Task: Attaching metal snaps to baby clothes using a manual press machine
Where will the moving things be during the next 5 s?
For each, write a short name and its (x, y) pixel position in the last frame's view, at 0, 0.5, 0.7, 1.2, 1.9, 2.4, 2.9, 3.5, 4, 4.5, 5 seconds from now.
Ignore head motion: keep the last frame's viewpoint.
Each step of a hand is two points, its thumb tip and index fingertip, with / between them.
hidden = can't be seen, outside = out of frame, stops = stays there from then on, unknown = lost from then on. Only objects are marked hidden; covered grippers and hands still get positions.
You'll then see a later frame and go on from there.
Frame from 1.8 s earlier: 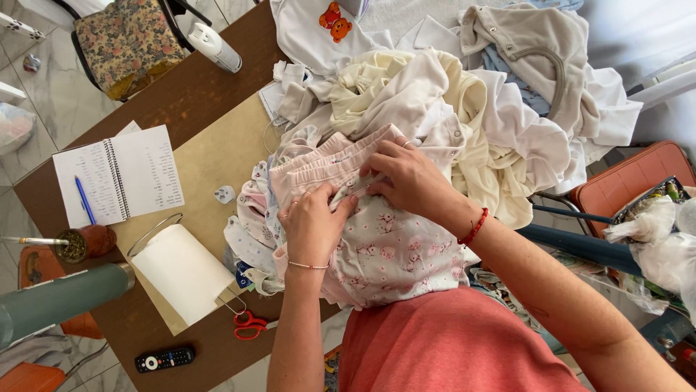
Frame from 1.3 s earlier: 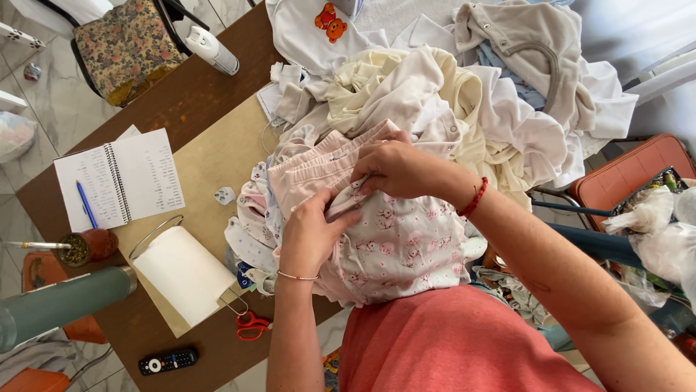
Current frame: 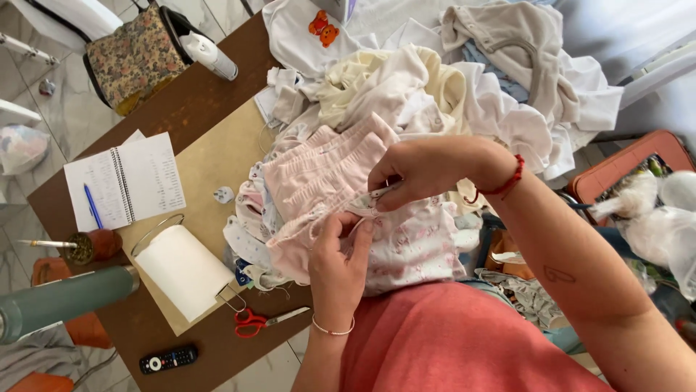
pale green floral baby bodysuit: (405, 246) (543, 350) (584, 383) (665, 357) (636, 317) (616, 270) (661, 331) (612, 385) outside outside outside
left hand: (371, 224)/(363, 231) (556, 381)/(549, 376) outside outside/(689, 341) (688, 320)/(674, 315) (686, 316)/(667, 310) (681, 316)/(662, 310) (596, 377)/(576, 377) outside/(688, 391) outside outside
right hand: (385, 209)/(405, 199) (579, 379)/(547, 342) outside/(637, 359) (680, 344)/(669, 332) (656, 336)/(659, 322) (665, 334)/(666, 326) outside/(687, 302) outside outside outside outside

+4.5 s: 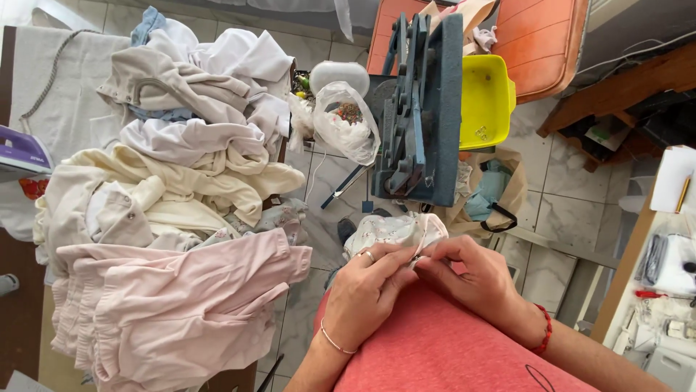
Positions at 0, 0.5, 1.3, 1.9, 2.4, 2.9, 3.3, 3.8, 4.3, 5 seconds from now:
pale green floral baby bodysuit: (394, 234) (394, 229) (371, 230) (369, 228) (369, 227) (372, 226) (349, 227) (332, 244) (337, 244) (329, 259)
left hand: (409, 270)/(414, 251) (400, 254)/(404, 251) (385, 246)/(380, 240) (390, 248)/(385, 242) (394, 251)/(389, 243) (399, 252)/(394, 243) (380, 246)/(370, 238) (367, 256)/(356, 249) (369, 262)/(359, 256) (344, 271)/(351, 269)
right hand: (421, 267)/(433, 254) (455, 153)/(457, 160) (411, 163)/(415, 164) (403, 178)/(404, 172) (489, 123)/(497, 131) (484, 118)/(490, 129) (421, 154)/(414, 147) (390, 180)/(374, 175) (396, 239)/(390, 223) (378, 269)/(369, 248)

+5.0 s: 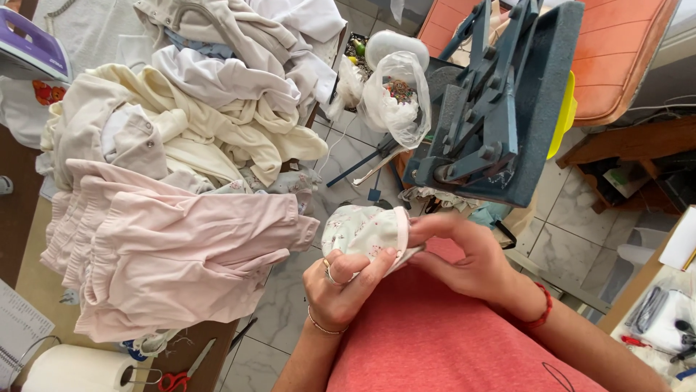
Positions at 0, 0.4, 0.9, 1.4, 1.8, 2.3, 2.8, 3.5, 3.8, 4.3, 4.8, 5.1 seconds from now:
pale green floral baby bodysuit: (365, 233) (371, 232) (388, 226) (416, 205) (411, 190) (394, 179) (399, 172) (399, 201) (414, 226) (462, 256) (416, 268) (401, 274)
left hand: (378, 249)/(387, 248) (379, 251)/(391, 251) (396, 248)/(402, 238) (411, 184)/(409, 185) (407, 175)/(406, 176) (407, 166)/(406, 168) (408, 171)/(408, 173) (399, 194)/(383, 187) (407, 222)/(391, 212) (434, 265)/(433, 255) (429, 277)/(439, 270) (415, 281)/(396, 267)
right hand: (414, 254)/(409, 232) (411, 254)/(407, 259) (416, 244)/(413, 246) (434, 185)/(418, 168) (432, 177)/(437, 163) (436, 169)/(445, 148) (453, 161)/(449, 142) (434, 184)/(432, 169) (434, 227)/(435, 213) (447, 259)/(450, 249) (442, 265)/(431, 252) (432, 257)/(428, 254)

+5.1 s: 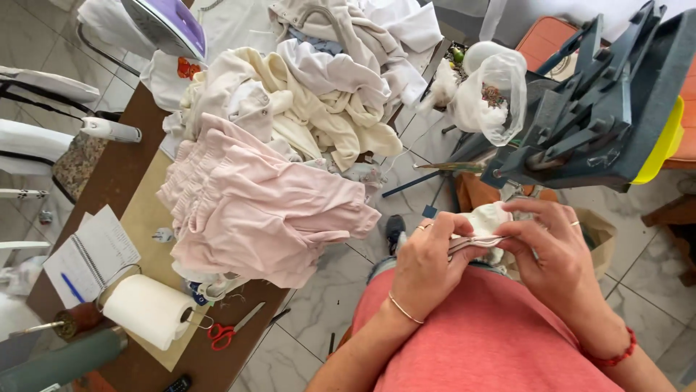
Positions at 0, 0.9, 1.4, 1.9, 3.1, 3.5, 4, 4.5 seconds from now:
pale green floral baby bodysuit: (481, 226) (251, 177) stops
off-white patterned baby garment: hidden (500, 210) (500, 210) (501, 213) (566, 252) (490, 208) (483, 216) (481, 220)
left hand: (485, 248)/(467, 234) (519, 243)/(517, 244) (474, 245)/(472, 248) (498, 229)/(496, 219) (583, 252)/(594, 250) (534, 219)/(512, 225) (506, 215)/(504, 204) (497, 204)/(500, 210)
right hand: (504, 236)/(501, 231) (543, 313)/(555, 300) (503, 288)/(500, 279) (501, 301)/(503, 297) (584, 272)/(614, 281) (599, 154)/(592, 154) (558, 145)/(565, 145) (563, 143)/(568, 145)

